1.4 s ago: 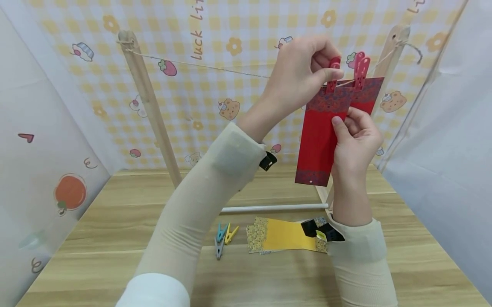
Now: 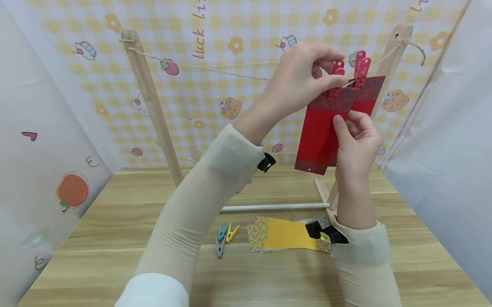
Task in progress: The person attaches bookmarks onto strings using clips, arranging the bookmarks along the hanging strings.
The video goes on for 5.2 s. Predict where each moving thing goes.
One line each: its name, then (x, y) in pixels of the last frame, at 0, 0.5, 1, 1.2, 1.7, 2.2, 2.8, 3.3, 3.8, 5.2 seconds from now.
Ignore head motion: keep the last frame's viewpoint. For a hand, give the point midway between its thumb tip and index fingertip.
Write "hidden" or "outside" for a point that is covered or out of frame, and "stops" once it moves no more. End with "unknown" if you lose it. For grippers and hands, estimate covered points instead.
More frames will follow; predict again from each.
left hand: (345, 68) (342, 66) (340, 63) (336, 65) (324, 81) (315, 101) (283, 128) (253, 154) (232, 177) (229, 227)
right hand: (338, 111) (340, 115) (349, 118) (352, 120) (360, 127) (358, 137) (330, 151) (307, 164) (284, 184) (270, 223)

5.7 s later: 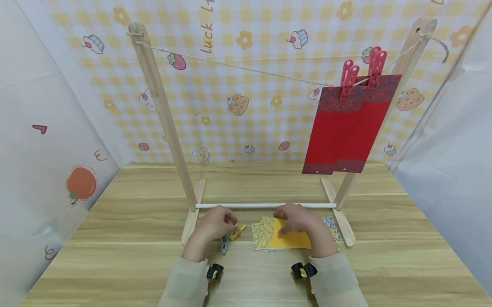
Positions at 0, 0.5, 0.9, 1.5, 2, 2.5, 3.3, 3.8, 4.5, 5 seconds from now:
yellow bookmark: (293, 235) (295, 235) (295, 235) (295, 233) (295, 234) (296, 232) (291, 225) (289, 222) (290, 215) (290, 211)
yellow clip: (238, 232) (239, 230) (239, 230) (242, 224) (242, 221) (240, 219) (238, 212) (238, 208) (241, 204) (245, 204)
left hand: (236, 228) (237, 229) (239, 228) (241, 232) (241, 232) (241, 224) (241, 210) (241, 207) (242, 205) (247, 204)
right hand: (274, 228) (279, 236) (281, 235) (279, 229) (278, 227) (277, 226) (276, 219) (275, 214) (277, 206) (276, 202)

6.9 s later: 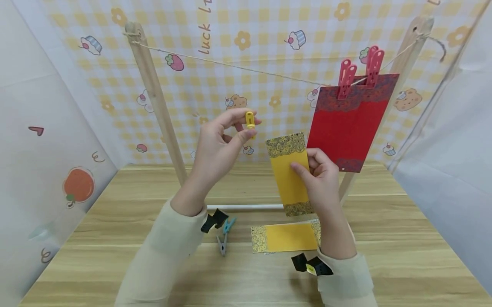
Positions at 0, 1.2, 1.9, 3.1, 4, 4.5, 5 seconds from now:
yellow bookmark: (292, 174) (298, 149) (299, 144) (300, 140) (297, 137) (301, 136) (305, 137)
yellow clip: (251, 123) (268, 68) (295, 60) (306, 77) (309, 81) stops
left hand: (254, 121) (274, 59) (303, 49) (313, 68) (316, 75) (319, 70) (314, 63)
right hand: (291, 161) (303, 128) (304, 122) (304, 117) (303, 117) (309, 122) (315, 127)

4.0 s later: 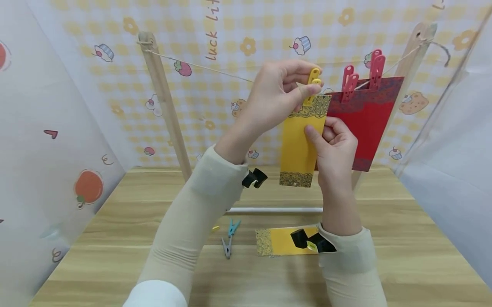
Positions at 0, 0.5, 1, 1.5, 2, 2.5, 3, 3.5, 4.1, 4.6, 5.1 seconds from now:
left hand: (320, 79) (322, 74) (317, 67) (315, 74) (302, 81) (288, 102) (270, 124) (240, 148) (212, 175) (205, 199) (202, 217)
right hand: (307, 120) (313, 125) (319, 130) (325, 137) (334, 145) (329, 155) (313, 167) (292, 188) (273, 210) (267, 224) (273, 237)

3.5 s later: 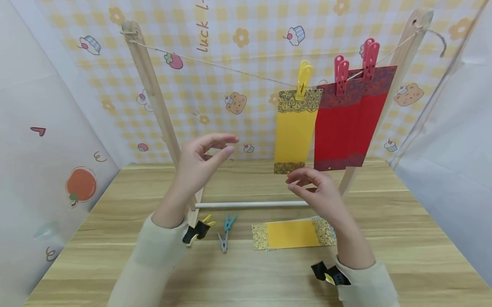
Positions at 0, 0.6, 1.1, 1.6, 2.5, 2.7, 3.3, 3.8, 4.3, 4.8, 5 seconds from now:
yellow clip: (208, 222) (208, 222) (208, 222) (208, 222) (204, 219) (205, 219) (205, 220) (205, 220) (206, 219) (206, 213) (206, 212)
left hand: (232, 143) (204, 171) (199, 195) (196, 213) (203, 227) (204, 229) (206, 229) (205, 229) (207, 226) (207, 221) (208, 217)
right hand: (287, 183) (267, 206) (262, 220) (268, 233) (270, 240) (270, 240) (270, 238) stops

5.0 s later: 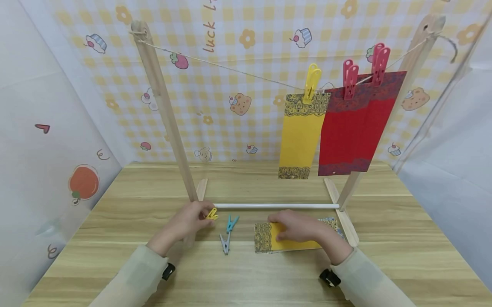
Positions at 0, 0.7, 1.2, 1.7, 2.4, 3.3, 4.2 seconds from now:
yellow bookmark: (294, 235) (291, 233) (282, 224) (276, 217) (270, 202) (267, 183) (270, 168)
yellow clip: (212, 214) (215, 203) (218, 194) (220, 179) (226, 160) (230, 133) (237, 95)
left hand: (211, 218) (215, 206) (221, 197) (223, 182) (230, 164) (234, 135) (241, 92)
right hand: (273, 238) (272, 234) (263, 226) (261, 216) (257, 198) (259, 173) (264, 151)

